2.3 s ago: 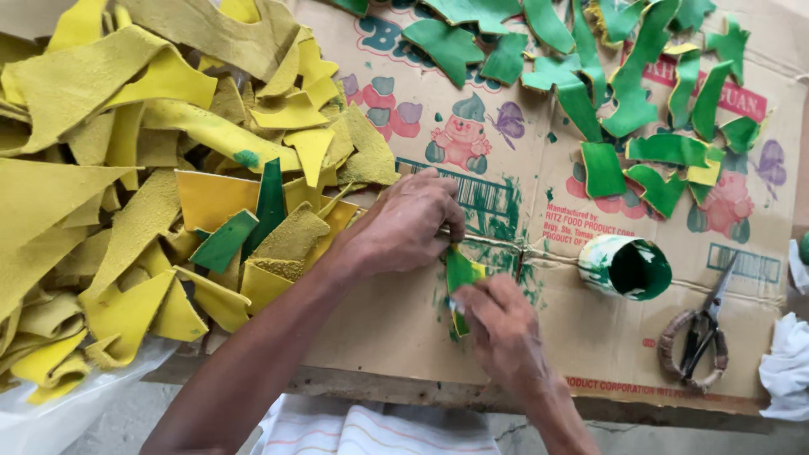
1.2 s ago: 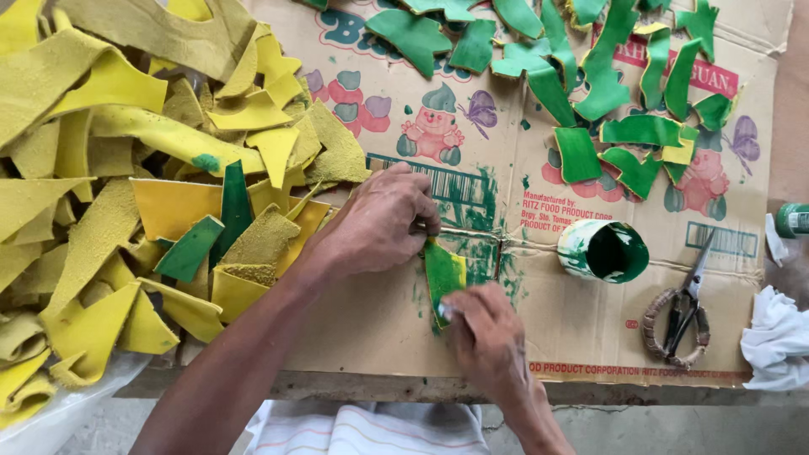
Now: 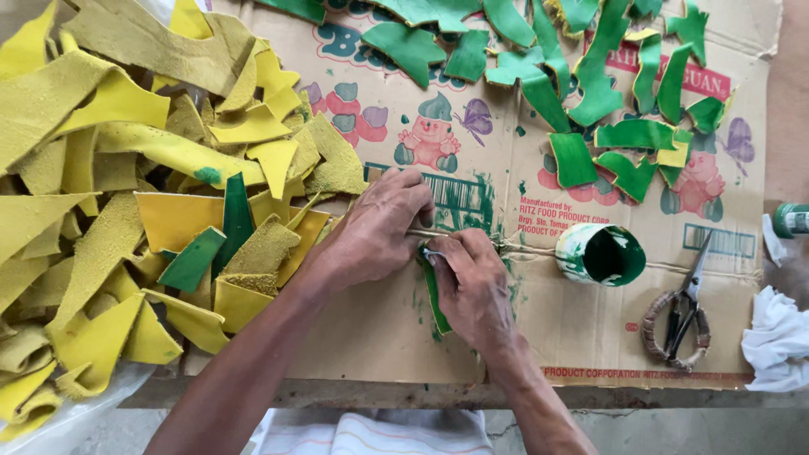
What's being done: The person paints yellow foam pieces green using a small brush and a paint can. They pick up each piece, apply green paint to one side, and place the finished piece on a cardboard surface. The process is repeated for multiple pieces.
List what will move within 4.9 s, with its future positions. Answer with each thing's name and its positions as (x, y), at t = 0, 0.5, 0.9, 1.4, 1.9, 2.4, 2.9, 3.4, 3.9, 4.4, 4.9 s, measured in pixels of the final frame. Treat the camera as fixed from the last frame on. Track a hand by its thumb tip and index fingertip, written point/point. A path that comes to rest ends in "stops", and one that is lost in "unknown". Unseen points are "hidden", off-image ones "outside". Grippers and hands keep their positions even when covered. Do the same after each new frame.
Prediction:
foam piece with bright green paint: (436, 293) (433, 289) (441, 283) (441, 286) (444, 274) (447, 292) (448, 281) (442, 280) stops
small paint-stained cloth dauber: (430, 254) (428, 239) (451, 264) (437, 247) (441, 316) (444, 263) (465, 313) (456, 300) (450, 296) (468, 308) (456, 296)
left hand: (419, 233)/(421, 219) (408, 226)/(416, 211) (439, 350)/(427, 303) (432, 339)/(422, 299) (430, 335)/(421, 298) (421, 242)/(439, 236) (416, 243)/(443, 239) (419, 243)/(435, 242) (418, 245)/(435, 243) (421, 234)/(437, 239) (418, 243)/(432, 242)
right hand: (440, 263)/(436, 248) (434, 243)/(434, 232) (457, 266)/(455, 253) (440, 245)/(436, 231) (452, 318)/(442, 304) (452, 267)/(447, 252) (469, 320)/(467, 302) (457, 301)/(454, 284) (448, 298)/(447, 281) (467, 311)/(467, 297) (453, 297)/(449, 279)

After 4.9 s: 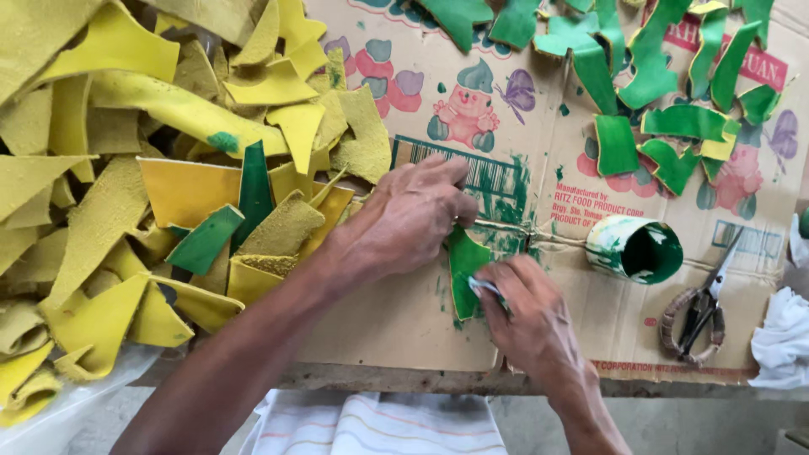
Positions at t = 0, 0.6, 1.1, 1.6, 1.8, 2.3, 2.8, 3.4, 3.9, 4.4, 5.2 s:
foam piece with bright green paint: (465, 267) (465, 260) (468, 257) (460, 257) (460, 261) (457, 260) (462, 259) (460, 254) (455, 252) (470, 250) (565, 142)
small paint-stained cloth dauber: (482, 287) (479, 281) (505, 250) (473, 225) (460, 219) (454, 247) (487, 300) (492, 308) (455, 261) (489, 291) (518, 299)
left hand: (445, 227)/(460, 227) (446, 219)/(460, 219) (431, 219)/(460, 211) (428, 209)/(457, 204) (421, 212)/(455, 199) (429, 209)/(454, 202) (440, 204)/(447, 195) (443, 202)/(454, 188) (446, 201)/(455, 184) (446, 221)/(455, 173) (512, 148)/(614, 68)
right hand: (477, 287)/(476, 269) (480, 285)/(483, 268) (512, 255)/(514, 239) (477, 230)/(476, 211) (468, 230)/(464, 213) (471, 259)/(456, 242) (495, 301)/(490, 291) (502, 312)/(495, 299) (474, 266)/(458, 252) (492, 293)/(498, 281) (515, 302)/(528, 293)

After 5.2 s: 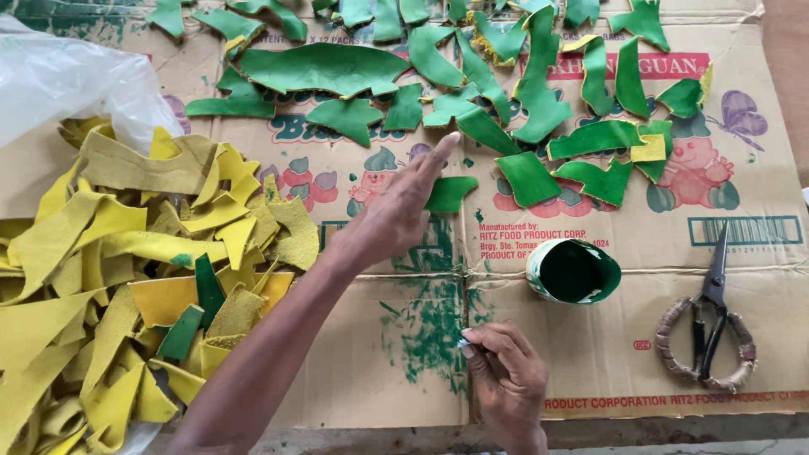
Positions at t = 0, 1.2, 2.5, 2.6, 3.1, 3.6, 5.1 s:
foam piece with bright green paint: (449, 193) (454, 154) stops
small paint-stained cloth dauber: (464, 341) (469, 333) (475, 328) (474, 326) (473, 327) hidden (473, 325)
dark green notched foam piece: hidden hidden (401, 250) (404, 253) (469, 256) (677, 218) (677, 218)
left hand: (413, 211)/(452, 130) (319, 269)/(299, 228) (377, 287)/(380, 228) (381, 283)/(380, 231) (466, 243)/(471, 228) (547, 324)/(562, 295) (296, 305)/(295, 266)
right hand: (465, 345)/(469, 333) (471, 341)/(479, 328) (479, 336)/(484, 321) (477, 336)/(482, 321) (473, 338)/(481, 323) (501, 335)/(503, 330) (475, 333)/(481, 322)

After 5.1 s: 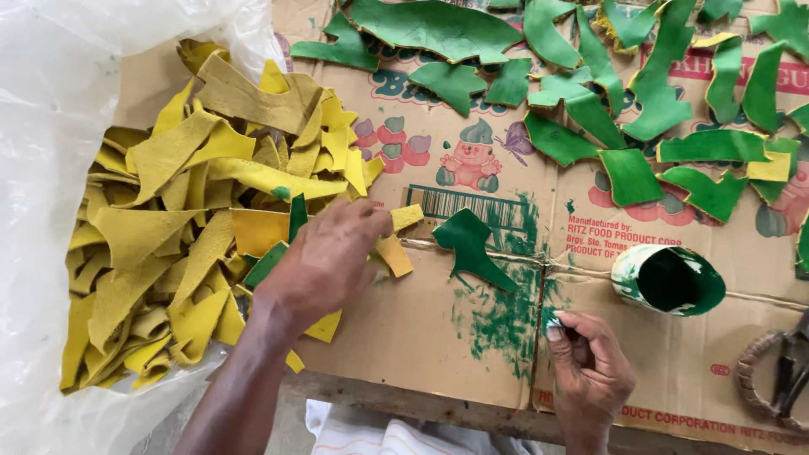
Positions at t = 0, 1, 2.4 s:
dark green foam piece with a tail: (469, 244) (469, 244) outside
dark green triangular foam piece: hidden (475, 234) (408, 287)
left hand: (384, 263)/(387, 227) (454, 228)/(465, 217) (786, 322)/outside

